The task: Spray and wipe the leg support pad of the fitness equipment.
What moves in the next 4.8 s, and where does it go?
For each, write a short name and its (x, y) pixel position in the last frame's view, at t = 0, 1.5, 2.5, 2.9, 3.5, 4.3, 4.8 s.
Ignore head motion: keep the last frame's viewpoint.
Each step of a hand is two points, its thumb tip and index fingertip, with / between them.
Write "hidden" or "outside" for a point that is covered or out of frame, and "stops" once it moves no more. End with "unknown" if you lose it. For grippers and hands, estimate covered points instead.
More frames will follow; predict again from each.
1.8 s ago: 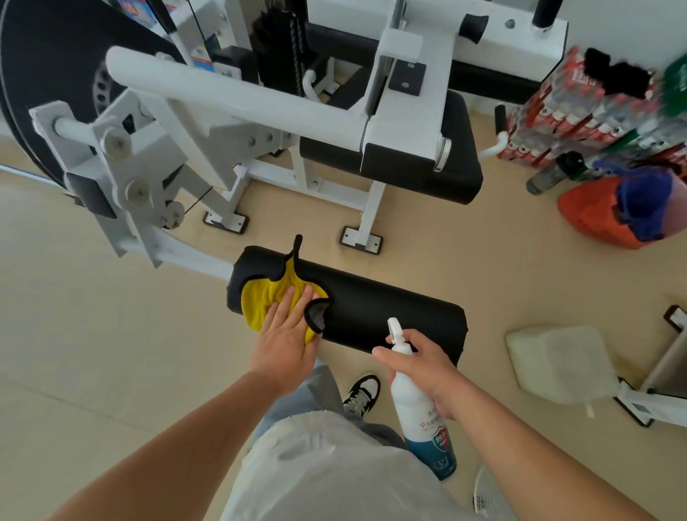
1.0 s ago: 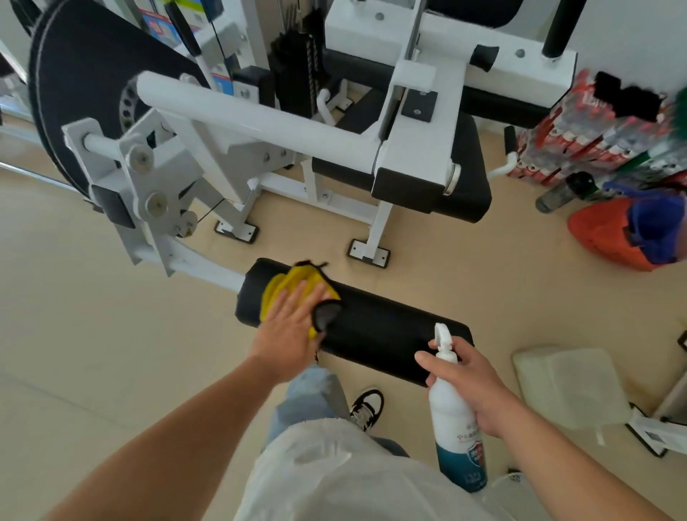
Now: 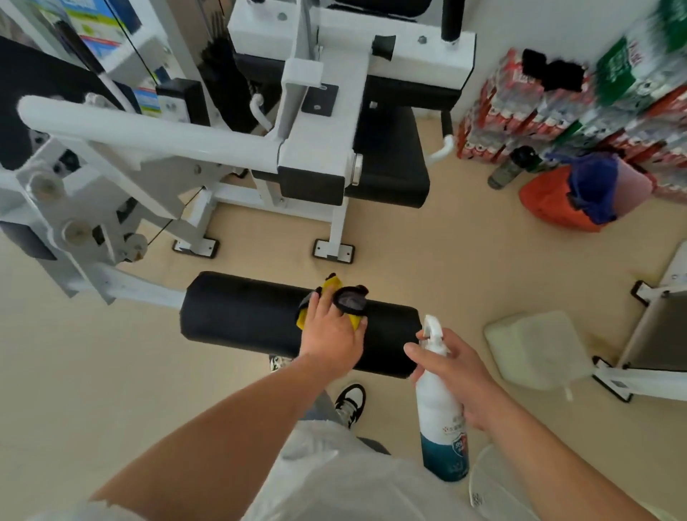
yellow cloth with black trim: (333, 304) (224, 278) (318, 311) (192, 288) (307, 291) (221, 285) (212, 307)
white and teal spray bottle: (440, 406) (360, 372) (377, 387) (388, 384) (447, 409) (386, 387) (354, 388)
left hand: (364, 314)/(352, 297) (243, 300)/(241, 292) (343, 356)/(352, 319) (227, 293)/(216, 292) (341, 310)/(325, 293) (246, 304)/(242, 297) (231, 319)/(234, 311)
right hand: (404, 349)/(414, 341) (316, 324)/(331, 311) (333, 340)/(345, 337) (346, 333)/(357, 326) (411, 352)/(417, 341) (342, 341)/(351, 332) (305, 346)/(318, 340)

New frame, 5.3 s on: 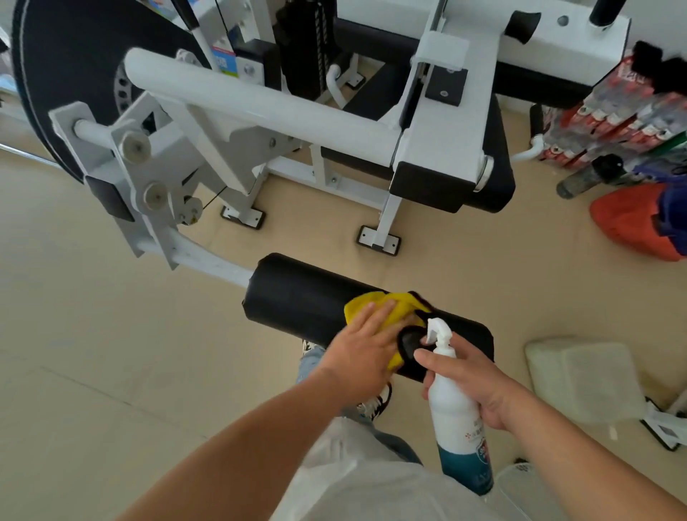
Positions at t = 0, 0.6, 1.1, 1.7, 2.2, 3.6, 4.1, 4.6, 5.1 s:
yellow cloth with black trim: (389, 324) (417, 329) (494, 357) (293, 276) (285, 293) (411, 314) (381, 284) (310, 307) (315, 302)
white and teal spray bottle: (456, 414) (512, 440) (556, 479) (444, 399) (418, 402) (537, 451) (526, 447) (436, 409) (432, 408)
left hand: (396, 365)/(406, 330) (426, 371)/(443, 331) (499, 409)/(512, 363) (318, 300)/(309, 297) (309, 320)/(300, 305) (456, 344)/(435, 311) (398, 307)/(392, 277) (329, 336)/(323, 317) (349, 324)/(339, 303)
right hand: (414, 357)/(420, 347) (470, 374)/(473, 360) (529, 398)/(527, 393) (400, 343)/(410, 333) (370, 349)/(380, 343) (498, 380)/(502, 371) (484, 381)/(487, 367) (390, 355)/(398, 347) (389, 354)/(398, 346)

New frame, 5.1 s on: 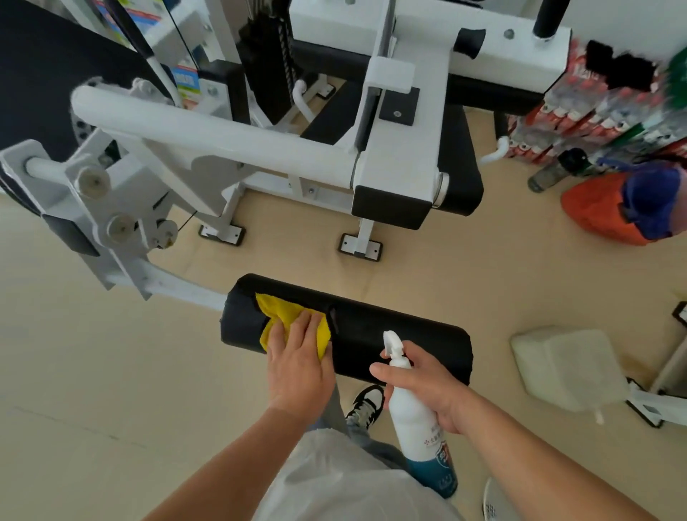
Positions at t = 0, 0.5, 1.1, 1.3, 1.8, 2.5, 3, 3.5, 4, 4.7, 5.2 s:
yellow cloth with black trim: (293, 323) (252, 294) (324, 299) (402, 327) (294, 284) (268, 318) (359, 334) (373, 325) (345, 317) (240, 313) (413, 404)
white and teal spray bottle: (416, 421) (449, 423) (509, 452) (521, 465) (475, 432) (402, 423) (440, 430) (483, 446) (526, 467) (509, 462) (492, 462)
left hand: (328, 343)/(318, 321) (282, 313)/(271, 285) (353, 320)/(336, 290) (440, 352)/(421, 318) (318, 302)/(312, 280) (285, 336)/(284, 328) (377, 380)/(393, 337) (412, 355)/(399, 317) (386, 329)/(362, 301) (279, 328)/(251, 300) (442, 422)/(442, 414)
right hand: (370, 371)/(379, 360) (404, 370)/(410, 357) (468, 387)/(473, 376) (479, 398)/(483, 386) (436, 372)/(439, 357) (351, 373)/(362, 364) (393, 379)/(398, 366) (440, 388)/(441, 374) (488, 406)/(481, 385) (468, 407)/(458, 377) (439, 410)/(438, 376)

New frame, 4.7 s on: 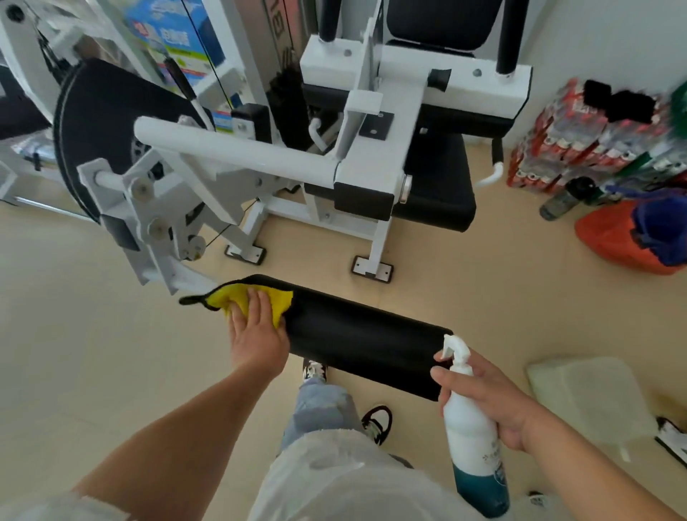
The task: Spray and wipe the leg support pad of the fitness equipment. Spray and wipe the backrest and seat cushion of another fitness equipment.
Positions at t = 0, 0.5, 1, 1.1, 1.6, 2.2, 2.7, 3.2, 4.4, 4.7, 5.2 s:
yellow cloth with black trim: (247, 302) (393, 386) (230, 361) (183, 364) outside outside outside outside outside outside outside
white and teal spray bottle: (472, 433) (453, 428) (308, 382) (252, 373) outside outside outside outside outside outside outside
left hand: (279, 316)/(257, 292) (417, 401)/(421, 399) (233, 327)/(235, 335) (192, 336)/(189, 338) outside outside outside outside outside outside outside
right hand: (432, 376)/(434, 361) (403, 374)/(412, 356) (253, 342)/(273, 318) (198, 336)/(223, 311) outside outside outside outside outside outside outside

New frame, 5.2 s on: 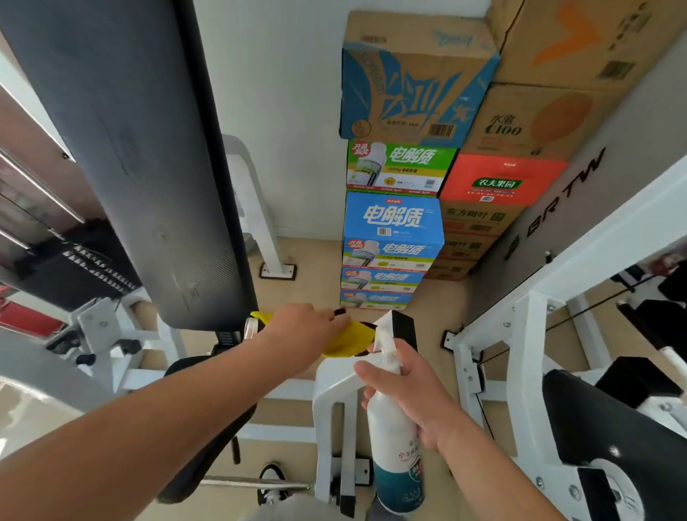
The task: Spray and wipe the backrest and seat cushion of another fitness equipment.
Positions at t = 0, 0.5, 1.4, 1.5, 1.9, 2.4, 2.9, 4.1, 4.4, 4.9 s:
yellow cloth with black trim: (327, 334) (286, 332) (317, 337) (326, 332) (229, 336) (136, 517) outside outside outside outside
white and teal spray bottle: (394, 426) (369, 418) (340, 453) (335, 467) outside outside outside outside outside outside
left hand: (312, 346)/(346, 310) (303, 352)/(290, 321) (298, 340)/(303, 326) (307, 340)/(319, 325) (219, 338)/(231, 317) (167, 486)/(164, 471) outside/(16, 384) outside outside outside
right hand: (355, 368)/(366, 353) (324, 361)/(342, 346) (307, 373)/(331, 360) (306, 382)/(331, 368) (257, 434)/(287, 407) (106, 504)/(164, 445) outside/(11, 363) outside outside outside

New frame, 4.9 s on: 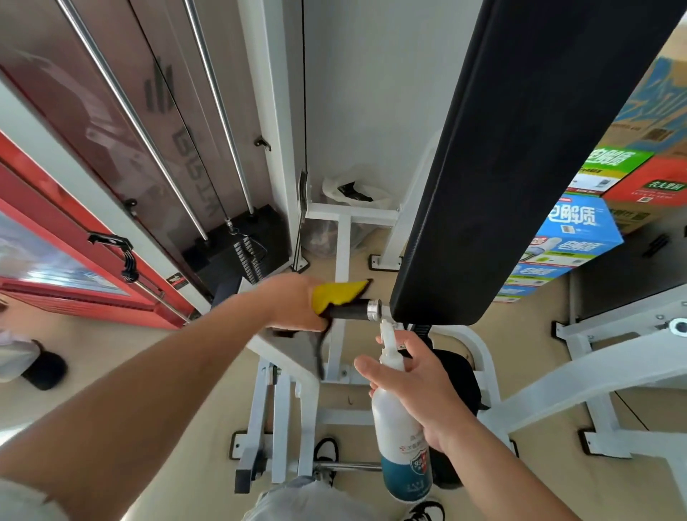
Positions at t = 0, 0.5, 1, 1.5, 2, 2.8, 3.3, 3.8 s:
yellow cloth with black trim: (327, 303) (389, 313) (311, 308) (348, 308) (472, 322) (525, 170) (524, 63) (525, 3)
white and teal spray bottle: (400, 420) (419, 416) (435, 412) (433, 393) (519, 370) (613, 191) (593, 77) (613, 74)
left hand: (326, 325)/(326, 307) (417, 329)/(388, 320) (334, 268)/(309, 294) (349, 327)/(363, 288) (467, 326)/(462, 308) (584, 122)/(563, 145) (564, 16)/(559, 34) outside/(562, 4)
right hand: (356, 360)/(376, 335) (384, 349)/(399, 337) (401, 345)/(412, 324) (401, 331)/(409, 317) (486, 316)/(477, 300) (591, 105)/(581, 110) outside outside

